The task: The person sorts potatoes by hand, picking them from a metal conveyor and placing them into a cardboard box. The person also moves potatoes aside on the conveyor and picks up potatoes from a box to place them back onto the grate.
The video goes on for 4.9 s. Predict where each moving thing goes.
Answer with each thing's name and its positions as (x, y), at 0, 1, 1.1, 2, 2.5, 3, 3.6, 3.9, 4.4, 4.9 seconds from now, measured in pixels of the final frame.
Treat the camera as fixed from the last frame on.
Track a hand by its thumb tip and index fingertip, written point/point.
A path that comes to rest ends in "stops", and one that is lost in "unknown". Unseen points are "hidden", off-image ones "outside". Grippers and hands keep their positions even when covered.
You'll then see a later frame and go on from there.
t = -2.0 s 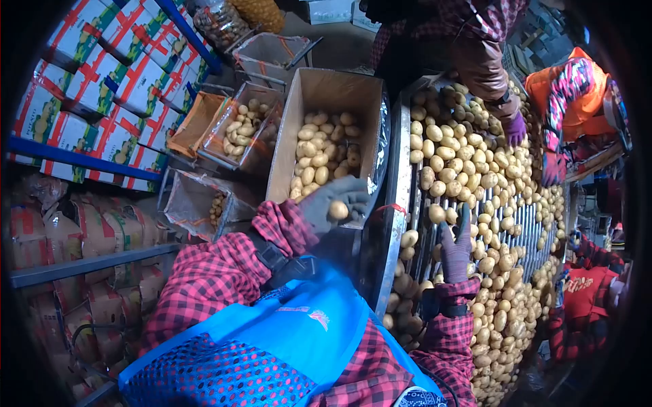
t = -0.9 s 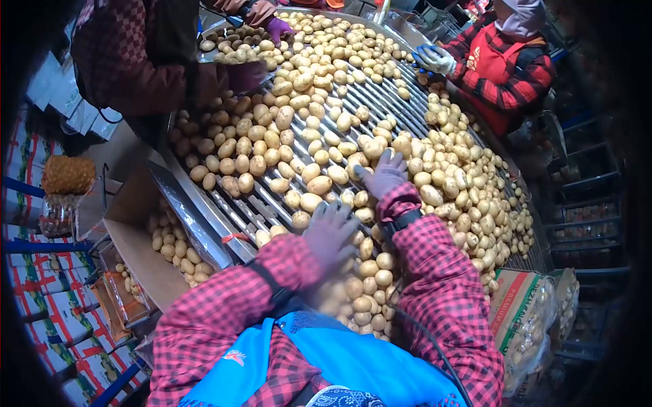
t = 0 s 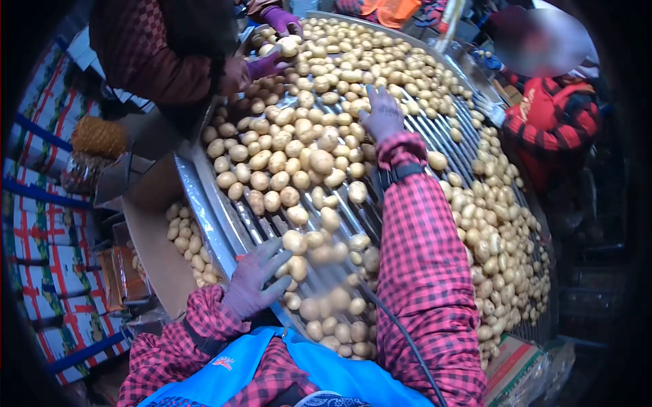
round tan potato: hidden (276, 262) (277, 274) (283, 275) (247, 271) (249, 279) (246, 272) (212, 294) (136, 300) (154, 292)
round pinkish potato: hidden (290, 200) (294, 255) (302, 256) (263, 250) (263, 256) (257, 251) (213, 273) (126, 279) (145, 271)
oblong yellow potato: hidden hidden hidden hidden hidden hidden hidden (276, 212) (132, 254) hidden
left hand: (285, 280)/(286, 251) (274, 249)/(291, 230) (274, 243)/(298, 233) (285, 242)/(308, 232) (245, 243)/(269, 234) (244, 252)/(267, 236) (246, 252)/(268, 234) (201, 275)/(223, 258) (117, 290)/(123, 260) (132, 276)/(143, 262)
right hand: (359, 118)/(368, 91) (295, 215)/(299, 183) (349, 248)/(360, 208) (372, 214)/(405, 194) (299, 197)/(313, 160) (407, 131)/(418, 122) (316, 141)/(326, 131) (286, 223)/(277, 196) (161, 282)/(137, 237) (305, 307)/(306, 273)

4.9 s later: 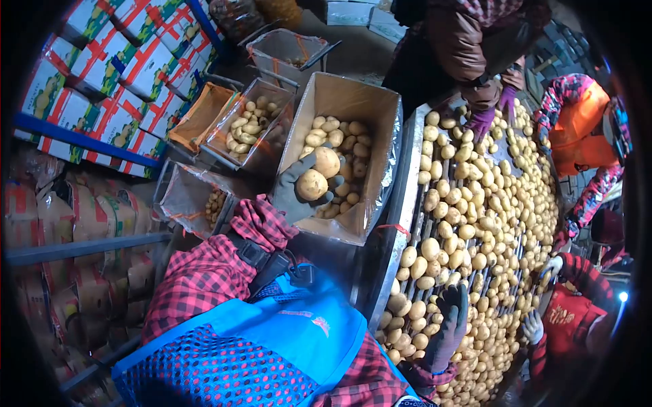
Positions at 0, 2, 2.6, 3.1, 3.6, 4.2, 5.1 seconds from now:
large oval potato: hidden hidden hidden hidden hidden (474, 360) (402, 303)
left hand: (308, 152)/(327, 152) (437, 303)/(456, 289) (458, 307)/(479, 305) (463, 297)/(480, 293) (444, 308)/(467, 305) (458, 292)/(456, 289) (422, 295)/(432, 287)
right hand: (454, 307)/(463, 286) (512, 281)/(527, 281) (450, 402)/outside (508, 345)/(498, 362) (478, 331)/(492, 327) (466, 362)/(483, 353) (499, 325)/(498, 308)

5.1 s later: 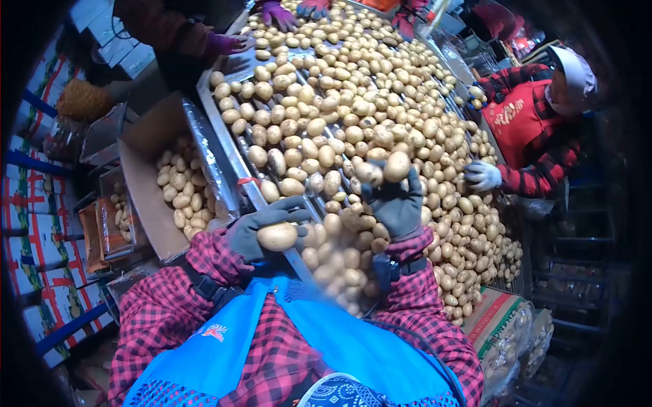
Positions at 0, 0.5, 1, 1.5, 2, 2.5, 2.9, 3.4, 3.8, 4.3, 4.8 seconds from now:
large oval potato: (277, 236) (225, 245) (210, 248) (186, 227) (104, 215) hidden hidden hidden hidden hidden hidden
blemished yellow potato: (369, 174) (238, 219) (222, 219) hidden hidden hidden hidden hidden hidden hidden hidden
oval tan potato: (396, 167) (276, 192) hidden hidden hidden hidden hidden hidden hidden hidden hidden
pale yellow potato: hidden hidden hidden hidden hidden hidden hidden (337, 144) (280, 197) (269, 205) (260, 201)
left hand: (282, 216)/(299, 200) (239, 239)/(251, 207) (188, 215)/(216, 207) (168, 213)/(193, 212) (97, 213)/(106, 200) (310, 189)/(316, 156) (302, 102)/(301, 86) (296, 167)/(318, 173) (294, 191)/(305, 176) (285, 191)/(298, 189) (283, 144)/(273, 131)
right hand: (410, 170)/(389, 157) (293, 183)/(262, 185) (225, 222)/(223, 201) (337, 188)/(336, 171) (345, 194)/(343, 179) (347, 207)/(373, 175) (346, 135)/(349, 129) (339, 147)/(345, 132) (341, 145)/(360, 131) (375, 124)/(388, 108) (326, 177)/(334, 151)

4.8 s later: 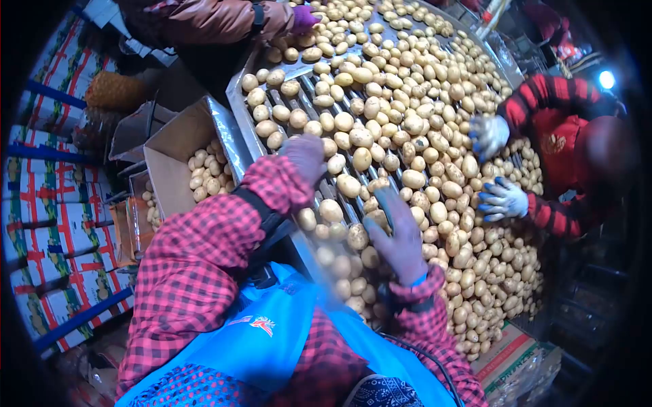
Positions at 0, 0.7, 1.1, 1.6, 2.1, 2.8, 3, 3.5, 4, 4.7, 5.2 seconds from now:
pale yellow potato: (294, 243) (281, 236) (242, 235) (210, 234) hidden hidden hidden hidden hidden hidden hidden
long yellow potato: hidden (296, 224) (196, 200) hidden hidden hidden hidden hidden hidden hidden hidden
scuffed tan potato: hidden hidden hidden hidden hidden hidden hidden hidden hidden (329, 234) (237, 208)
left hand: (324, 166)/(313, 150) (285, 203)/(304, 202) (218, 249)/(218, 230) (187, 222)/(217, 218) (317, 228)/(321, 191) (340, 182)/(353, 159) (379, 263)/(399, 230) (309, 157)/(312, 130) (349, 243)/(354, 230) (321, 212)/(345, 214) (220, 206)/(244, 188)
right hand: (369, 221)/(382, 191) (296, 239)/(305, 197) (203, 221)/(205, 182) (396, 237)/(395, 216) (433, 276)/(465, 264) (466, 268)/(480, 255) (419, 302)/(450, 292) (394, 298)/(417, 273) (381, 257)/(403, 231) (387, 253)/(404, 223) (361, 253)/(368, 223)

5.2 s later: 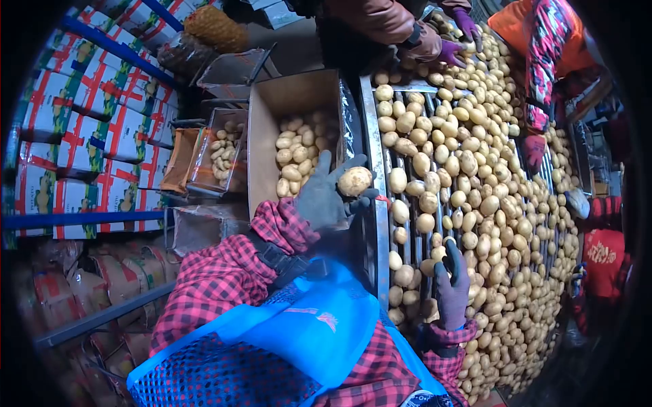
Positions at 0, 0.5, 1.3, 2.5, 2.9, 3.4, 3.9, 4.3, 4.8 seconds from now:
oval pinkish potato: hidden hidden hidden (421, 266) (425, 276) (422, 272) (415, 263) (304, 190) (306, 189)
round tan potato: hidden hidden hidden hidden (445, 271) (443, 261) (437, 247) (313, 162) hidden
pair of yellow potatoes: hidden hidden hidden hidden hidden hidden (506, 309) (358, 202) hidden
left hand: (343, 172)/(365, 167) (387, 186)/(391, 157) (508, 193)/(516, 170) (441, 246)/(447, 256) (455, 246)/(461, 267) (442, 237)/(458, 251) (435, 272)/(457, 242) (301, 157)/(328, 160) (288, 169)/(310, 172)
right hand: (438, 267)/(451, 244) (500, 365)/(510, 372) (502, 310)/(525, 311) (471, 258)/(496, 239) (484, 293)/(505, 277) (527, 331)/(533, 335) (525, 306)/(515, 290) (396, 188)/(378, 176) (419, 259)/(409, 234)

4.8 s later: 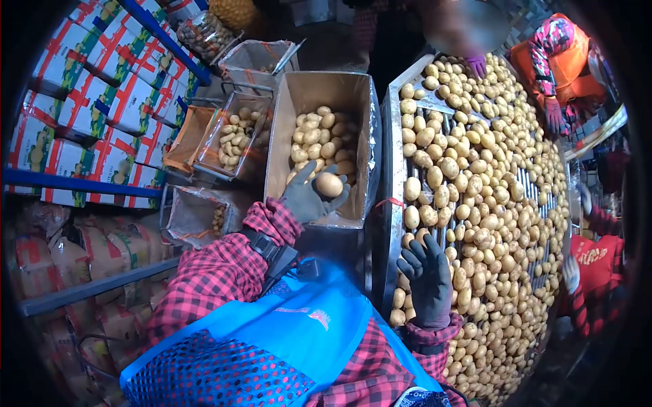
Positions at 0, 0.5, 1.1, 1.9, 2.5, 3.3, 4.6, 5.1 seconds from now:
oval yellow potato: hidden hidden hidden hidden hidden (434, 245) (389, 291) (388, 245)
left hand: (313, 161)/(334, 168) (238, 122)/(250, 116) (476, 245)/(497, 236) (479, 241)/(497, 223) (443, 222)/(463, 200) (442, 224)/(451, 241) (392, 277)/(407, 286) (381, 245)/(397, 234)
right hand: (436, 260)/(427, 237) (489, 293)/(478, 273) (521, 350)/(533, 351) (513, 300)/(524, 318) (434, 285)/(452, 263) (512, 188)/(529, 176) (398, 301)/(391, 292) (440, 288)/(427, 283)

